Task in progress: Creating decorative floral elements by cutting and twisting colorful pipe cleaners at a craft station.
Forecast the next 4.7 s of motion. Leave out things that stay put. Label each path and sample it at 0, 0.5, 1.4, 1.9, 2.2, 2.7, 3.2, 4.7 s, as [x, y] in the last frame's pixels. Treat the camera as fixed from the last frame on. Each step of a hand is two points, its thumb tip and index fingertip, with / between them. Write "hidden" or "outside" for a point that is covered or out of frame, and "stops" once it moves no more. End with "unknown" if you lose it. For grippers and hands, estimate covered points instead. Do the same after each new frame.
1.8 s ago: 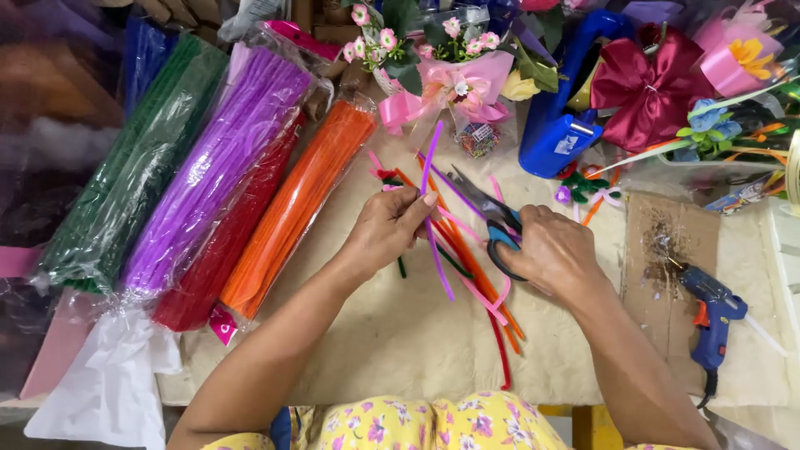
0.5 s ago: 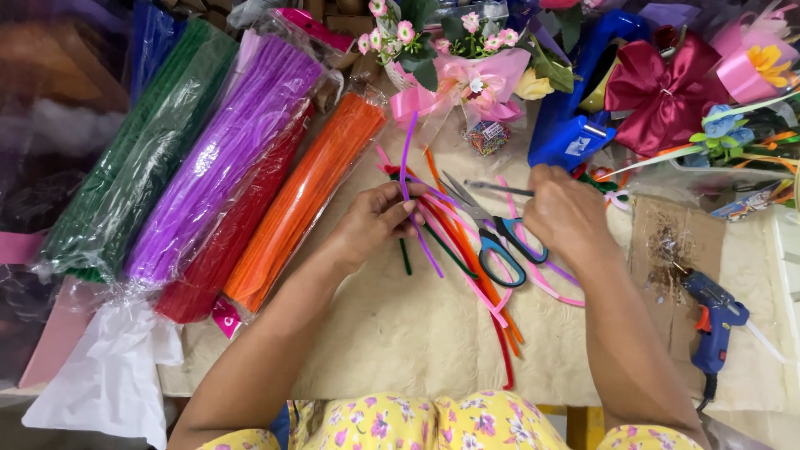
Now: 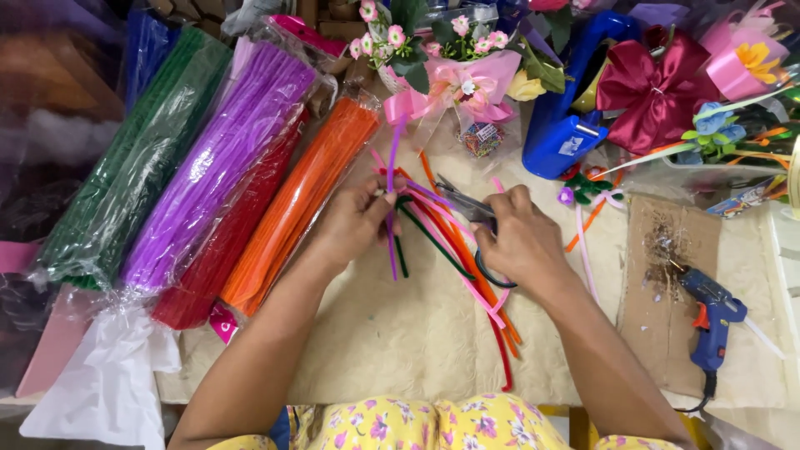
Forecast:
black and clear pen: [481, 210] [494, 210] [469, 196] [621, 136] [559, 112] [506, 133] [556, 127] [476, 203]
short purple pipe cleaner: [390, 198] [402, 211] [405, 190] [416, 189] [416, 196] [423, 196] [391, 157] [415, 200]
long purple pipe cleaner: [450, 205] [450, 205] [472, 189] [630, 157] [528, 143] [471, 167] [556, 126] [486, 258]
pink pipe cleaner flower with green leaves: hidden hidden hidden hidden [391, 189] [391, 189] hidden [415, 197]
left hand: [391, 196]/[406, 186] [398, 221]/[404, 211] [404, 206]/[415, 203] [415, 207]/[429, 205] [420, 212]/[434, 209] [423, 221]/[433, 219] [387, 191]/[403, 181] [411, 211]/[408, 197]
right hand: [481, 232]/[489, 208] [498, 226]/[508, 215] [477, 219]/[475, 203] [566, 170]/[574, 167] [529, 145]/[533, 143] [479, 160]/[483, 158] [538, 154]/[539, 154] [476, 222]/[474, 208]

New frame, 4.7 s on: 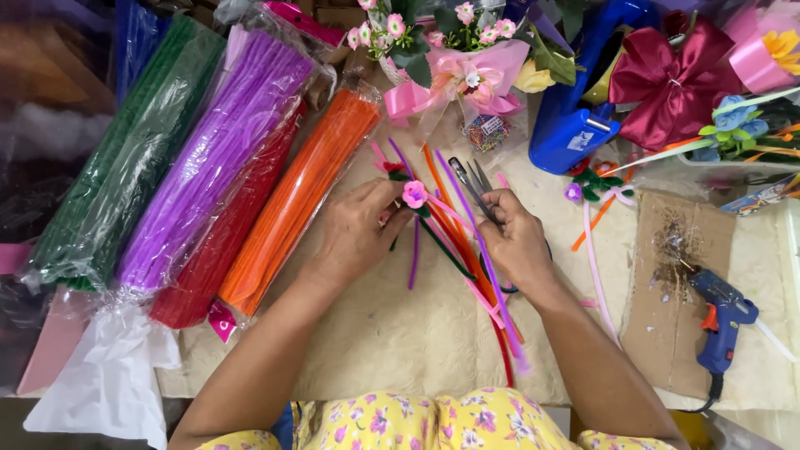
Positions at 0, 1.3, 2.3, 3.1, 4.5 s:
black and clear pen: [479, 200] [442, 229] [488, 196] [463, 219] [541, 181]
long purple pipe cleaner: [488, 260] [465, 275] [465, 275] [465, 275] [541, 244]
pink pipe cleaner flower with green leaves: [415, 195] [438, 217] [403, 183] [396, 169] [376, 168]
left hand: [411, 209]/[408, 196] [428, 228]/[438, 212] [391, 198]/[399, 181] [380, 197]/[372, 173] outside
right hand: [479, 220]/[477, 205] [440, 220]/[433, 213] [490, 200]/[484, 198] [471, 240]/[452, 205] [530, 211]/[522, 180]

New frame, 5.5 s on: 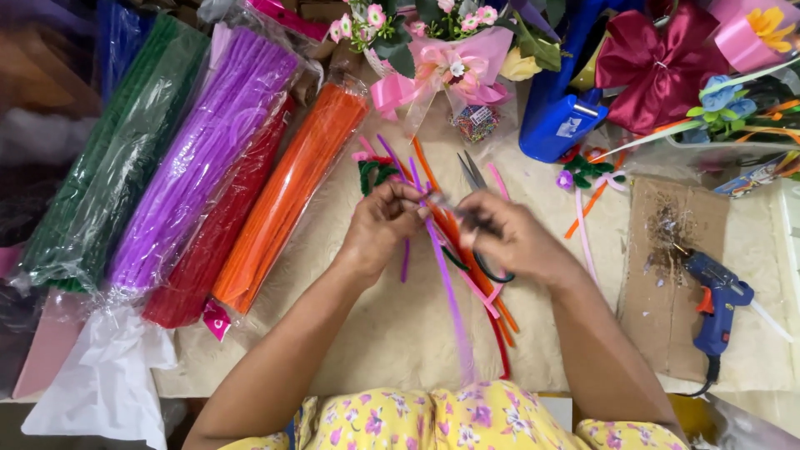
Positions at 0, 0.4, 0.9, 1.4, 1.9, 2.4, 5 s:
black and clear pen: [472, 220] [473, 195] [498, 202] [508, 174] [446, 243] [438, 245] [487, 254]
long purple pipe cleaner: [444, 262] [406, 280] [370, 271] [401, 270] [416, 264] [424, 256] [485, 200]
left hand: [424, 214]/[419, 195] [416, 212]/[421, 181] [411, 202]/[421, 185] [412, 200]/[423, 179] [419, 207]/[438, 177] [431, 208]/[438, 185] [410, 233]/[421, 214]
right hand: [469, 237]/[458, 213] [480, 201]/[468, 199] [496, 199]/[487, 192] [508, 200]/[508, 165] [450, 246]/[424, 232] [448, 248]/[427, 238] unknown

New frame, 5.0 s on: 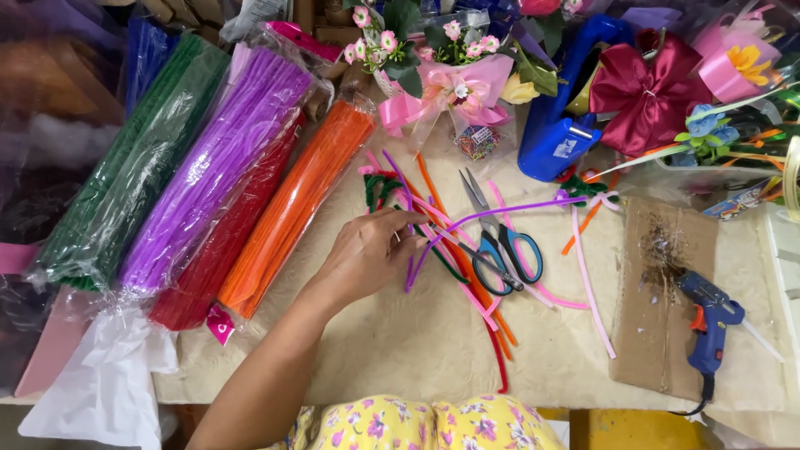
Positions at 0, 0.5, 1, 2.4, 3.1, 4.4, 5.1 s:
black and clear pen: [486, 264] [486, 264] [486, 264] hidden [468, 251] [487, 228] [520, 212]
short purple pipe cleaner: [410, 215] [410, 215] [410, 215] [410, 215] [408, 186] [409, 180] [417, 175]
long purple pipe cleaner: [490, 212] [490, 212] [490, 212] [491, 211] [476, 193] [476, 185] [463, 236]
left hand: [416, 242]/[426, 224] [394, 249]/[406, 231] [398, 245]/[408, 232] [426, 267]/[413, 254] [402, 233]/[398, 236] [400, 229]/[396, 233] [421, 249]/[418, 242]

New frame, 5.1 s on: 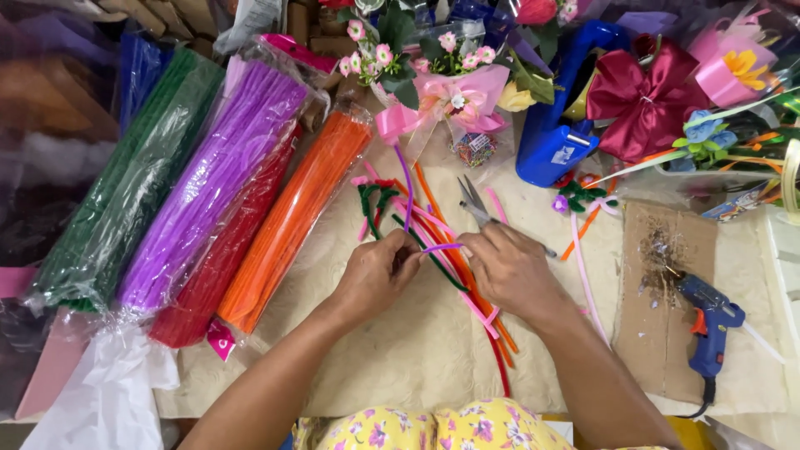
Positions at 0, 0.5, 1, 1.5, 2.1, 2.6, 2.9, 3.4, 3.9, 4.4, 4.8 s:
black and clear pen: [515, 233] [511, 209] stops
long purple pipe cleaner: [460, 246] [468, 254] [475, 246] [492, 239] [513, 211] [509, 220] [507, 216] [541, 209] [586, 134] [481, 225] [486, 228]
pink pipe cleaner: [499, 210] [499, 210] [499, 210] [499, 210] hidden hidden hidden [535, 261] [544, 236] [479, 322] [479, 322]
left hand: [419, 259]/[416, 252] [428, 266]/[432, 260] [431, 274]/[437, 249] [426, 279]/[426, 268] [423, 274]/[425, 266] [422, 272]/[425, 264] [423, 272]/[425, 264] [421, 272]/[422, 265] [424, 269]/[421, 264] [408, 250]/[401, 232] [404, 256]/[398, 241]
right hand: [472, 249]/[457, 243] [482, 256]/[487, 263] [478, 253]/[473, 248] [503, 243]/[508, 248] [516, 219]/[514, 212] [509, 231]/[513, 224] [502, 223]/[510, 217] [520, 207]/[527, 198] [586, 167]/[585, 172] [474, 231]/[468, 221] [483, 235]/[481, 241]

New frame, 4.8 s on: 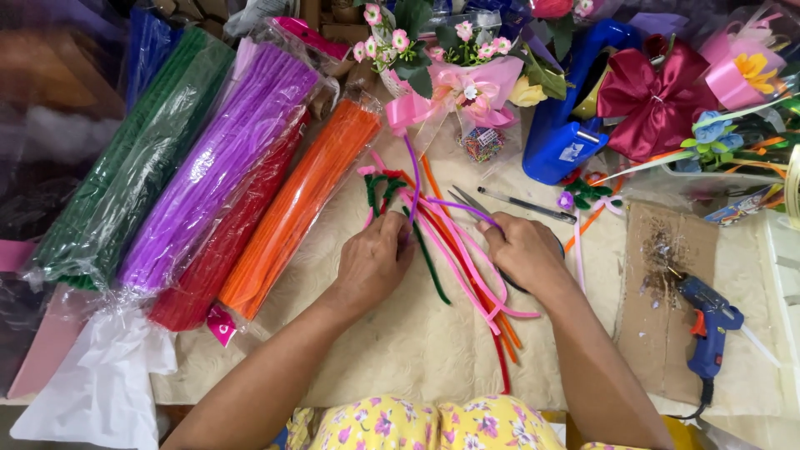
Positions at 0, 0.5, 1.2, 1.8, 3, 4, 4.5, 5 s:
short purple pipe cleaner: [416, 196] [435, 208] [458, 214] stops
long purple pipe cleaner: [492, 222] [490, 232] [483, 227] [481, 230] [497, 229] [467, 243] [455, 242] [482, 225]
left hand: [409, 247]/[404, 232] [422, 262]/[422, 247] [434, 268]/[436, 258] [422, 264]/[410, 261] [414, 244]/[414, 195] [412, 244]/[417, 231] [414, 251]/[421, 234] [411, 244]/[419, 231]
right hand: [489, 229]/[487, 235] [482, 238]/[473, 245] [479, 238]/[458, 231] [471, 237]/[465, 233] [488, 226]/[481, 196] [466, 245]/[461, 242] [458, 251]/[447, 231] [474, 235]/[469, 222]

